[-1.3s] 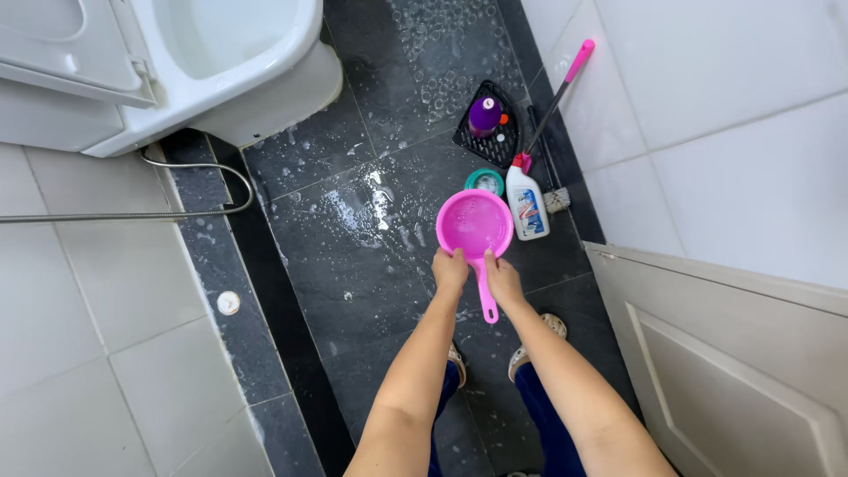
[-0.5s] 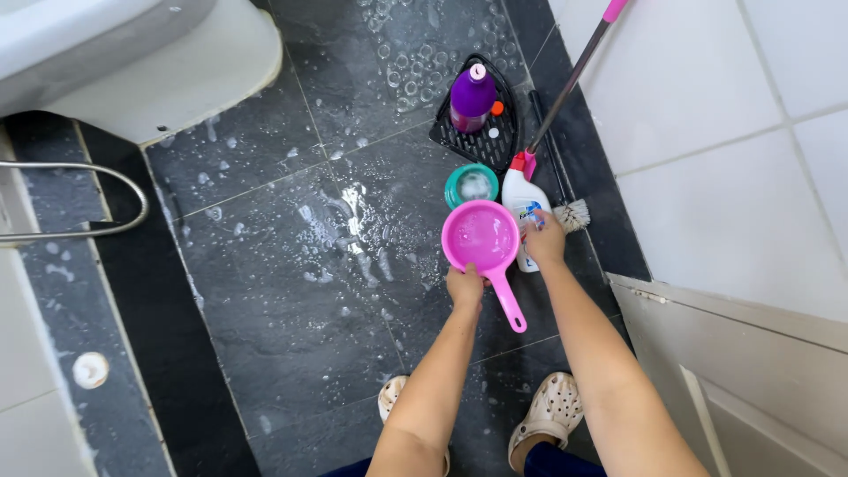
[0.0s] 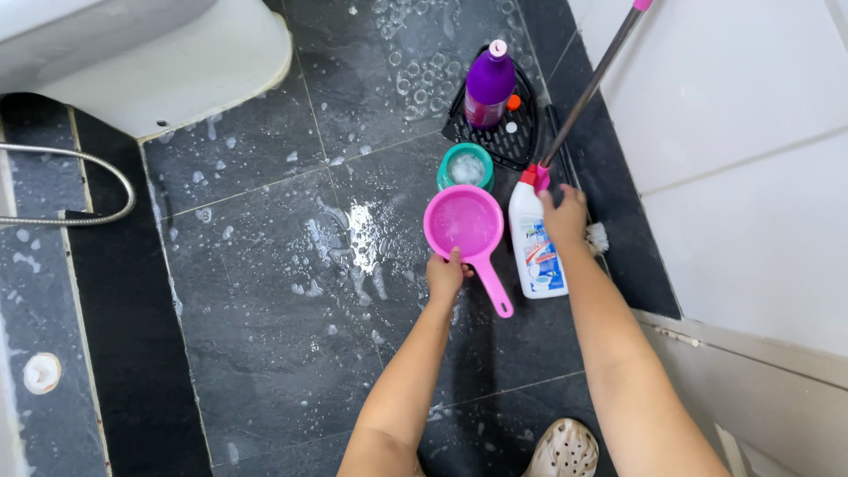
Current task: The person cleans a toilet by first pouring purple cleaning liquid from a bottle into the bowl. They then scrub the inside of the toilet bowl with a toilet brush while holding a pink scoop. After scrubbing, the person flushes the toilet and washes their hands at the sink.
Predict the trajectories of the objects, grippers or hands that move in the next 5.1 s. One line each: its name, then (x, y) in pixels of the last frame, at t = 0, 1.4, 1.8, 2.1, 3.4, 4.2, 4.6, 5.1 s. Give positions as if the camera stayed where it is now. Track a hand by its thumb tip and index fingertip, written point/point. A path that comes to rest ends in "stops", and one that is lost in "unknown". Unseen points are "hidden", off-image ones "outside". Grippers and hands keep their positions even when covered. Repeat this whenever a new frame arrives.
pink plastic scoop: (465, 232) (491, 247) (500, 236) (492, 256) (334, 316) (372, 270) stops
toilet brush with black handle and white bristles: (572, 179) (393, 177) (352, 197) (298, 223) (225, 300) (282, 351) (266, 352) (271, 354)
left hand: (457, 248)/(459, 254) (396, 169)/(392, 175) (346, 187)/(341, 191) (292, 217)/(290, 217) (208, 317)/(200, 307) (254, 365)/(259, 361) (235, 370)/(237, 365) (201, 399)/(206, 390)
right hand: (541, 193)/(562, 185) (486, 222)/(498, 208) (501, 288)/(523, 265) (491, 308)/(507, 292) (340, 369)/(355, 355) (335, 359)/(334, 344) (309, 331)/(299, 297) (290, 324)/(286, 292)

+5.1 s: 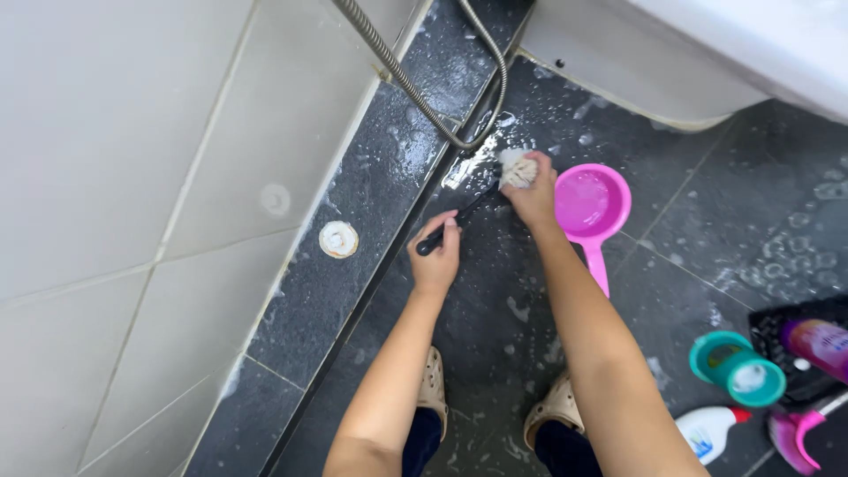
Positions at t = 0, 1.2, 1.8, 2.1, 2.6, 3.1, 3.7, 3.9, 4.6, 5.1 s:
toilet brush with black handle and white bristles: (474, 205) outside outside outside outside outside outside outside outside outside
left hand: (450, 219)/(453, 212) outside outside outside outside outside outside outside outside outside
right hand: (506, 188)/(530, 155) outside outside outside outside outside outside outside outside outside

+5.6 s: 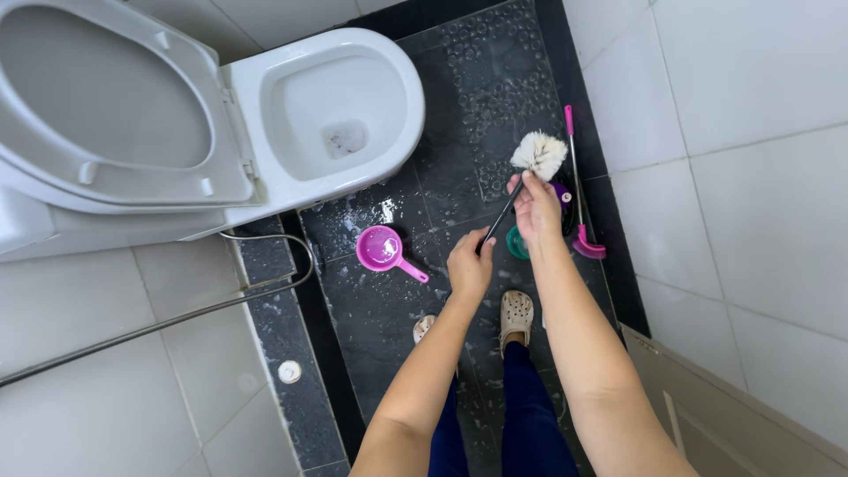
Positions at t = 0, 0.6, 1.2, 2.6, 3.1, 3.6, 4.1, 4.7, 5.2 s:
toilet brush with black handle and white bristles: (510, 203) (502, 200) (452, 192) (237, 223) (223, 189) (264, 167) (370, 126) (354, 215) (341, 219)
purple cleaner bottle: (560, 197) (548, 207) (489, 221) (299, 291) (300, 287) (285, 277) (267, 252) (289, 262) (288, 250)
left hand: (491, 239)/(488, 228) (497, 239)/(494, 227) (496, 245)/(475, 212) (309, 304)/(287, 257) (293, 254)/(288, 231) (310, 266)/(304, 235) (292, 240)/(283, 224) (330, 265)/(284, 246) (326, 257)/(278, 244)
right hand: (527, 173)/(530, 173) (554, 216)/(563, 201) (497, 225)/(505, 209) (299, 290)/(316, 227) (323, 290)/(317, 224) (289, 198)/(293, 196) (367, 157)/(371, 141) (360, 239)/(359, 228) (348, 244)/(347, 232)

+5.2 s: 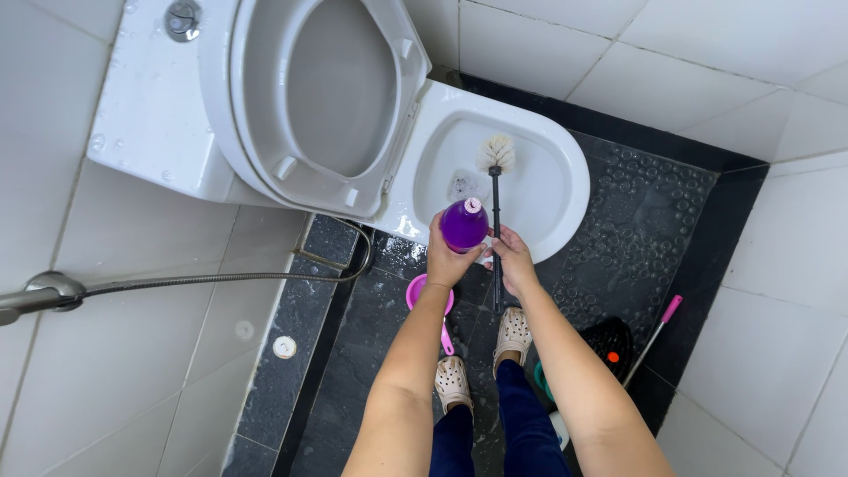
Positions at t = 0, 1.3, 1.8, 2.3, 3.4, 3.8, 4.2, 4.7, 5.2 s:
toilet brush with black handle and white bristles: (497, 212) (557, 216) (543, 213) (515, 224) (588, 277) (610, 276) (622, 240) (622, 205) (599, 210)
purple cleaner bottle: (464, 225) (446, 141) (423, 149) (421, 175) (497, 260) (549, 255) (569, 208) (552, 146) (519, 136)
left hand: (485, 247)/(446, 210) (458, 176)/(431, 120) (446, 176)/(401, 133) (441, 199)/(390, 154) (505, 288)/(482, 241) (552, 285)/(533, 236) (575, 241)/(550, 192) (564, 176)/(538, 129) (533, 169)/(505, 119)
right hand: (493, 239)/(493, 225) (549, 246)/(555, 231) (537, 245)/(544, 229) (512, 251)/(518, 234) (579, 301)/(584, 287) (605, 298)/(608, 284) (622, 264)/(620, 252) (623, 234)/(621, 222) (601, 227)/(597, 220)

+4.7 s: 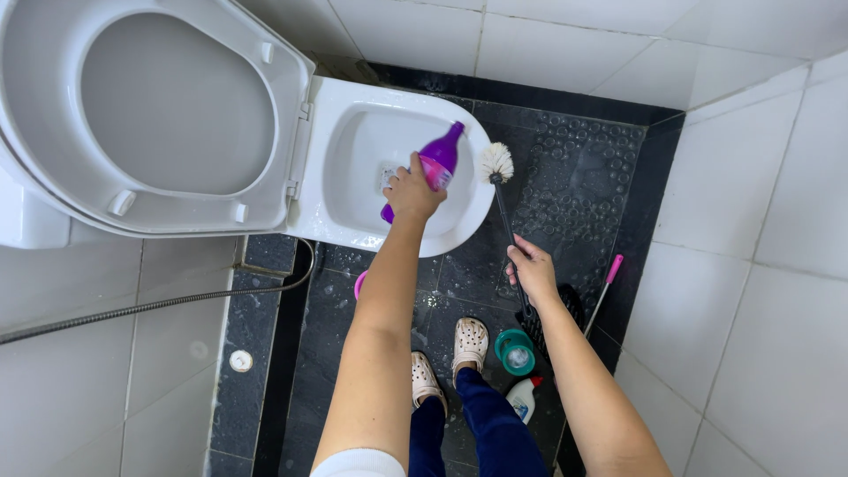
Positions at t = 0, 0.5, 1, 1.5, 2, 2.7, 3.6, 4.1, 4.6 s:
pink plastic scoop: (362, 285) (362, 285) (362, 285) (362, 285) (362, 285) (362, 285) (380, 340) (311, 257) (301, 272)
toilet brush with black handle and white bristles: (506, 219) (489, 226) (479, 254) (393, 348) (382, 376) (412, 343) (438, 389) (408, 350) (365, 322)
purple cleaner bottle: (431, 167) (393, 162) (390, 240) (314, 322) (323, 360) (353, 346) (315, 376) stops
left hand: (445, 196)/(411, 152) (408, 194)/(371, 148) (398, 272)/(370, 223) (332, 352)/(293, 314) (342, 377)/(307, 358) (366, 358)/(336, 347) (358, 395)/(377, 403) (293, 343)/(319, 352) (287, 334)/(300, 334)
right hand: (509, 249)/(511, 235) (490, 243)/(490, 235) (480, 278)/(481, 267) (400, 371)/(400, 355) (371, 397)/(378, 394) (393, 361)/(400, 361) (417, 415)/(424, 405) (395, 399)/(407, 371) (361, 339)/(361, 328)

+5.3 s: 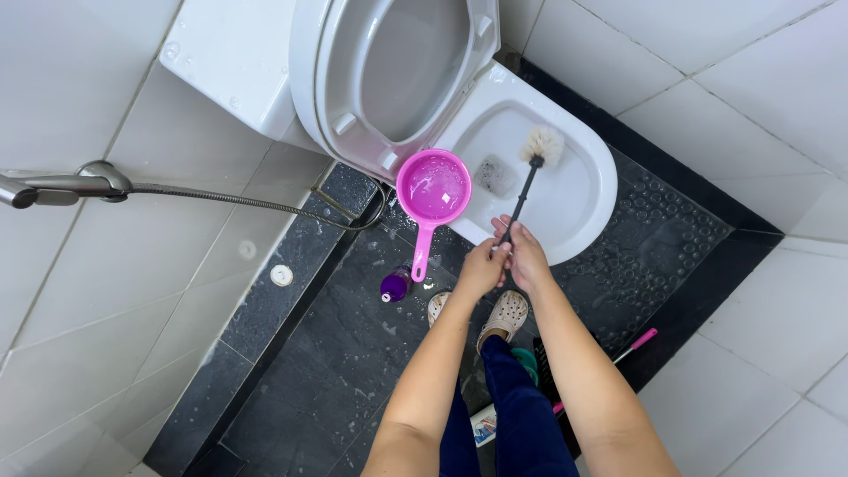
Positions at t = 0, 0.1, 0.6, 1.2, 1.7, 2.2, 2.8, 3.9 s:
pink plastic scoop: (433, 193) (433, 193) (463, 187) (648, 200) (646, 179) (633, 174) (609, 162) (585, 163)
toilet brush with black handle and white bristles: (523, 196) (517, 186) (451, 160) (544, 194) (517, 166) (534, 178) (496, 162) (491, 155)
left hand: (509, 247)/(507, 249) (498, 240)/(495, 232) (424, 219)/(431, 210) (517, 224)/(516, 208) (514, 206)/(508, 195) (509, 217)/(518, 196) (492, 197)/(491, 201) (486, 185)/(489, 186)
right hand: (517, 222)/(502, 218) (514, 222)/(496, 218) (447, 231)/(449, 232) (604, 246)/(608, 250) (612, 220)/(612, 229) (604, 215)/(605, 223) (590, 208)/(594, 212) (567, 204)/(573, 209)

